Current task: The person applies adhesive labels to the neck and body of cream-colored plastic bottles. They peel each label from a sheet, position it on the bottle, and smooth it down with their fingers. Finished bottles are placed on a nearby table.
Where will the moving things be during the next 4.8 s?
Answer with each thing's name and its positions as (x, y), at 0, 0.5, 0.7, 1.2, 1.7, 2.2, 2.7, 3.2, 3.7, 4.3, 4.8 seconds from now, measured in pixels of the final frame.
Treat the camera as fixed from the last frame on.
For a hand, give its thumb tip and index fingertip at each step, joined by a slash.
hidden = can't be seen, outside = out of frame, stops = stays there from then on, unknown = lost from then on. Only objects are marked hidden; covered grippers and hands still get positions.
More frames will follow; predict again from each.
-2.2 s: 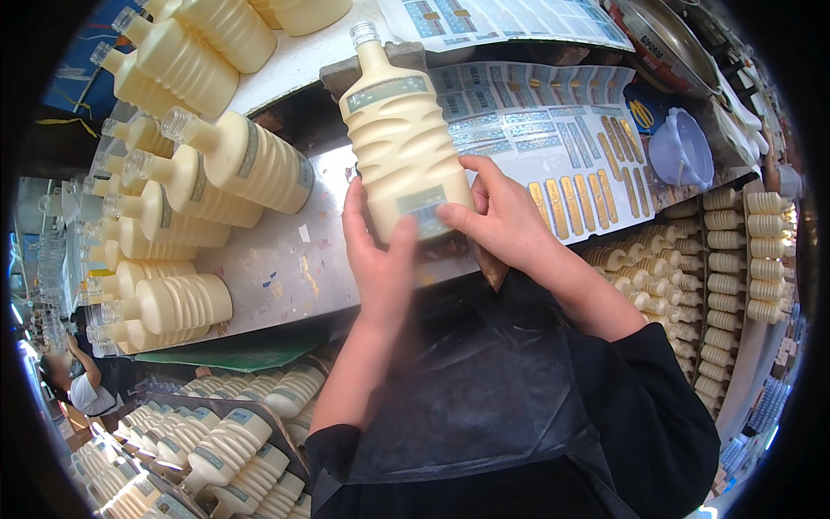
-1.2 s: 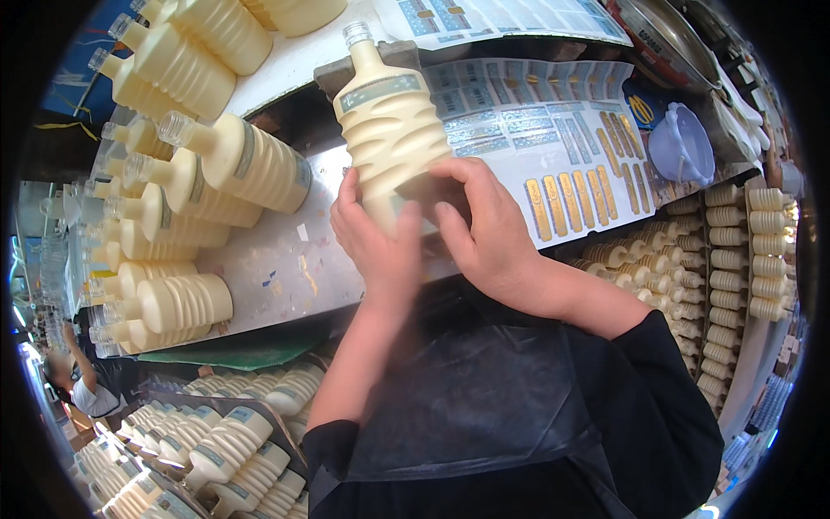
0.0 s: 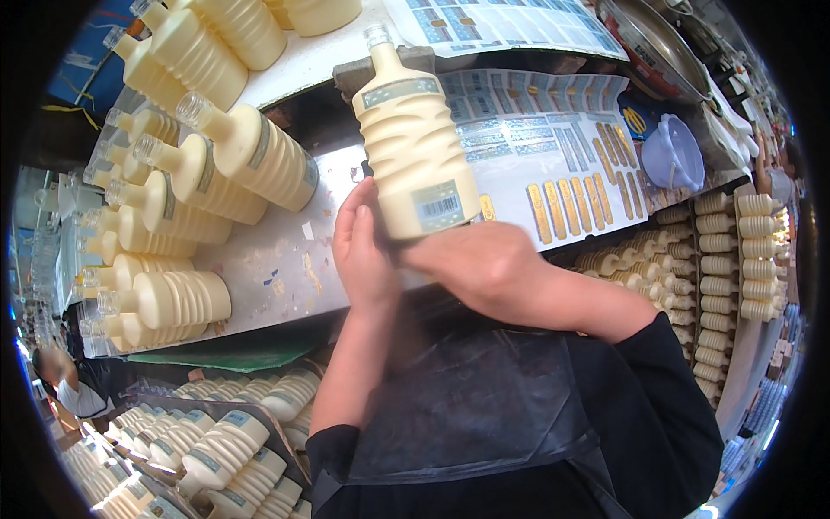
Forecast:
cream ribbed bottle: (412, 147) (410, 145) (410, 144) (410, 145) (411, 147) (413, 143) (409, 149) (397, 146) (418, 137) (424, 138) (417, 129)
brown flat scraper card: (394, 250) (459, 202) (476, 195) (468, 189) (480, 173) (472, 91) (457, 91) (519, 190) hidden hidden hidden
gold strip label: (488, 209) (488, 209) (488, 209) (488, 209) (488, 209) (488, 209) (488, 209) (488, 209) (488, 209) (512, 229) (541, 206)
left hand: (359, 205)/(370, 178) (427, 211)/(354, 180) (425, 196)/(358, 168) (411, 199)/(362, 170) (408, 201)/(373, 171) (408, 208)/(370, 175) (426, 238)/(370, 184) (424, 219)/(375, 178) (417, 229)/(402, 187) (426, 234)/(413, 201) (479, 201)/(492, 204)
right hand: (441, 260)/(425, 247) (464, 199)/(476, 173) (482, 185)/(494, 162) (472, 181)/(484, 156) (486, 182)/(482, 159) (464, 98)/(463, 73) (458, 98)/(458, 72) (506, 141)/(499, 158) (504, 275)/(498, 253) (502, 263)/(501, 254) (534, 249)/(520, 239)

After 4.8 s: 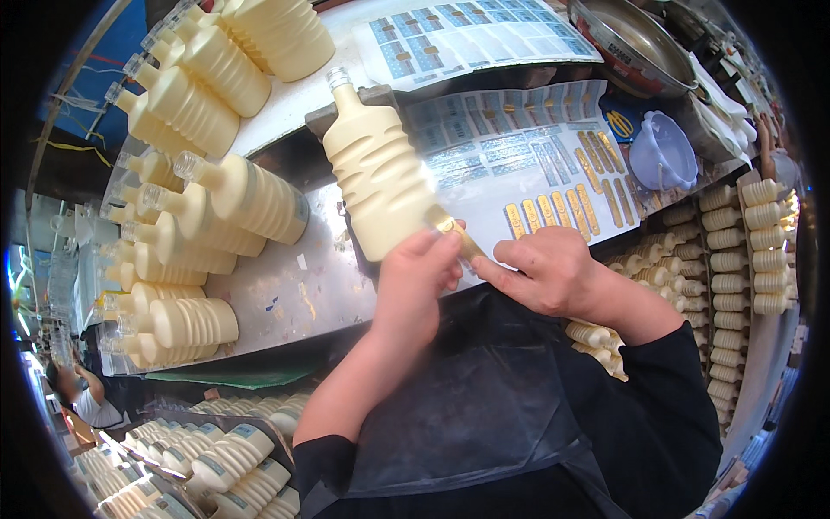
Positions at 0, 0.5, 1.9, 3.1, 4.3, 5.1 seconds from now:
brown flat scraper card: hidden (517, 271) (486, 125) (437, 158) (440, 179) (433, 191)
gold strip label: (458, 237) (442, 183) (371, 79) (370, 94) (360, 132) (363, 129)
left hand: (443, 228)/(460, 229) (441, 199)/(435, 180) (327, 197)/(307, 172) (364, 122)/(362, 110) (330, 149)/(321, 146) (351, 136)/(335, 132)
right hand: (501, 270)/(484, 262) (469, 205)/(450, 201) (398, 76)/(408, 93) (390, 114)/(387, 94) (391, 123)/(393, 122) (376, 130)/(389, 122)

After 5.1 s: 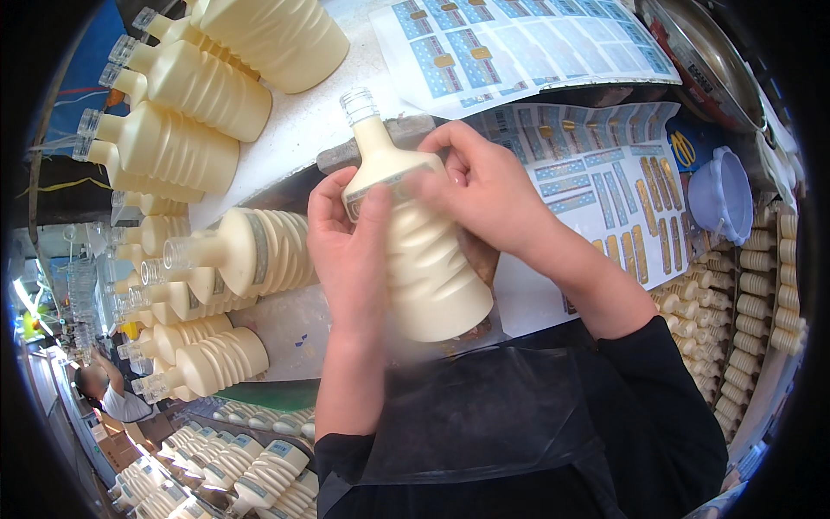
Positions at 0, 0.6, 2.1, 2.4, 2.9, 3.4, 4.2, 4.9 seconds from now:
brown flat scraper card: (481, 256) (482, 254) (484, 252) (487, 251) (486, 252) (483, 255) (497, 234) (410, 196)
left hand: (379, 186)/(358, 172) (379, 186)/(358, 172) (371, 187)/(354, 170) (378, 188)/(357, 172) (382, 189)/(358, 170) (383, 187)/(359, 171) (384, 187)/(360, 171) (342, 189)/(354, 168)
right hand: (412, 176)/(427, 155) (419, 176)/(423, 159) (428, 168)/(421, 159) (427, 167)/(423, 155) (426, 172)/(423, 157) (420, 176)/(426, 159) (441, 148)/(430, 152) (453, 206)/(435, 190)

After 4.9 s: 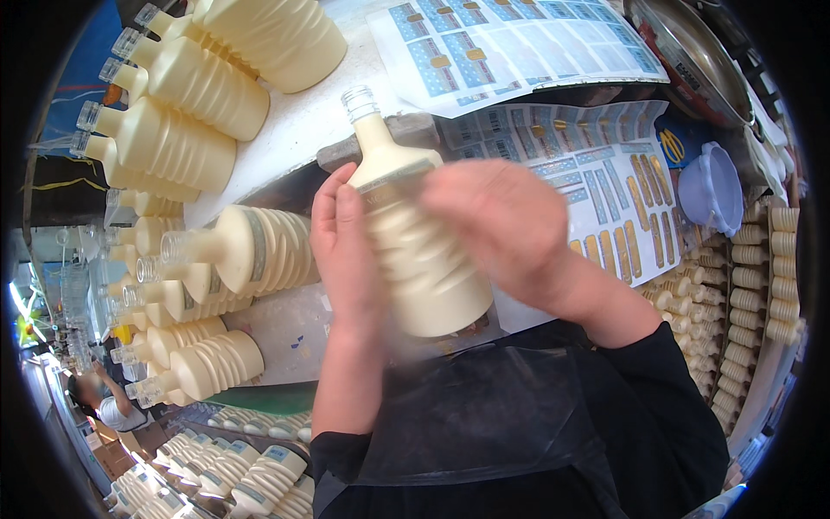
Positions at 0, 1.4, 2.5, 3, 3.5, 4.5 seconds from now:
brown flat scraper card: (411, 189) (474, 237) (482, 234) (473, 236) (374, 214) (448, 128)
gold strip label: (392, 189) (399, 190) (408, 189) (403, 190) (408, 180) (418, 183)
left hand: (341, 186)/(352, 166) (347, 188)/(365, 175) (361, 186)/(372, 175) (361, 180)/(373, 171) (352, 185)/(359, 173) (385, 173)/(375, 170)
right hand: (453, 199)/(436, 182) (412, 173)/(434, 155) (423, 172)/(440, 157) (414, 174)/(437, 158) (420, 237)/(401, 228) (457, 136)/(458, 99)

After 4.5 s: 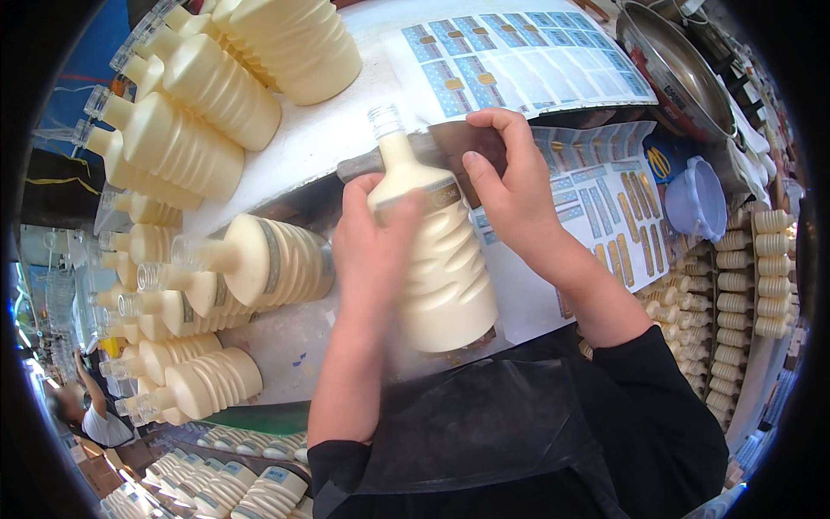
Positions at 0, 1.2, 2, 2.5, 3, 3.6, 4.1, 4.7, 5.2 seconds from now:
cream ribbed bottle: (432, 247) (426, 253) (430, 251) (430, 213) (438, 254) (429, 247) (419, 249) (429, 246) (431, 258)
brown flat scraper card: (464, 147) hidden (384, 213) (376, 229) (365, 143) (448, 143) (485, 155) (478, 246) (383, 124)
gold strip label: (431, 199) (424, 200) (429, 198) (433, 196) (422, 201) (410, 206) (395, 209) (410, 203) (408, 204)
left hand: (402, 188)/(387, 185) (376, 195)/(388, 182) (343, 207)/(380, 188) (351, 214)/(379, 190) (330, 217)/(374, 191) (432, 234)/(361, 191) (396, 240)/(377, 199) (382, 197)/(375, 179) (450, 254)/(389, 207)
right hand: (473, 154)/(474, 119) (452, 247)/(437, 225) (413, 220)/(401, 198) (411, 273)/(369, 252) (385, 154)/(369, 106) (458, 153)/(457, 107) (495, 142)/(479, 133) (435, 174)/(428, 181) (402, 139)/(396, 92)

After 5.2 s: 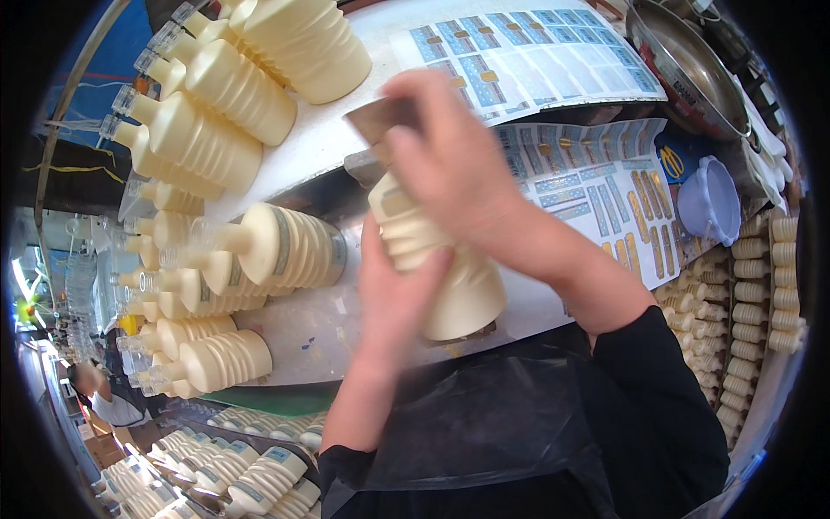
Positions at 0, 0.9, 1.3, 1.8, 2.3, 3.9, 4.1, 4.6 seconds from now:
cream ribbed bottle: (432, 249) (433, 237) (456, 205) (432, 239) (423, 240) (430, 231) (429, 229) (428, 224)
brown flat scraper card: (381, 122) (424, 146) (467, 141) (511, 138) (498, 167) (518, 327) stops
gold strip label: (411, 197) (407, 198) (411, 197) (416, 195) (406, 197) (413, 174) (411, 173) (410, 168)
blue label with gold emblem: (454, 80) (454, 80) (454, 80) (454, 80) (454, 80) (452, 291) stops
left hand: (449, 245)/(394, 201) (440, 249)/(405, 212) (449, 245)/(391, 197) (435, 261)/(369, 200) (424, 271)/(367, 229) (421, 294)/(386, 255) (421, 293)/(386, 254) unknown
right hand: (399, 136)/(393, 93) (439, 137)/(430, 111) (354, 182)/(347, 163) (515, 134)/(513, 106) (491, 117)/(484, 112) (478, 280)/(474, 253) (470, 284)/(468, 255) (472, 277)/(467, 252)

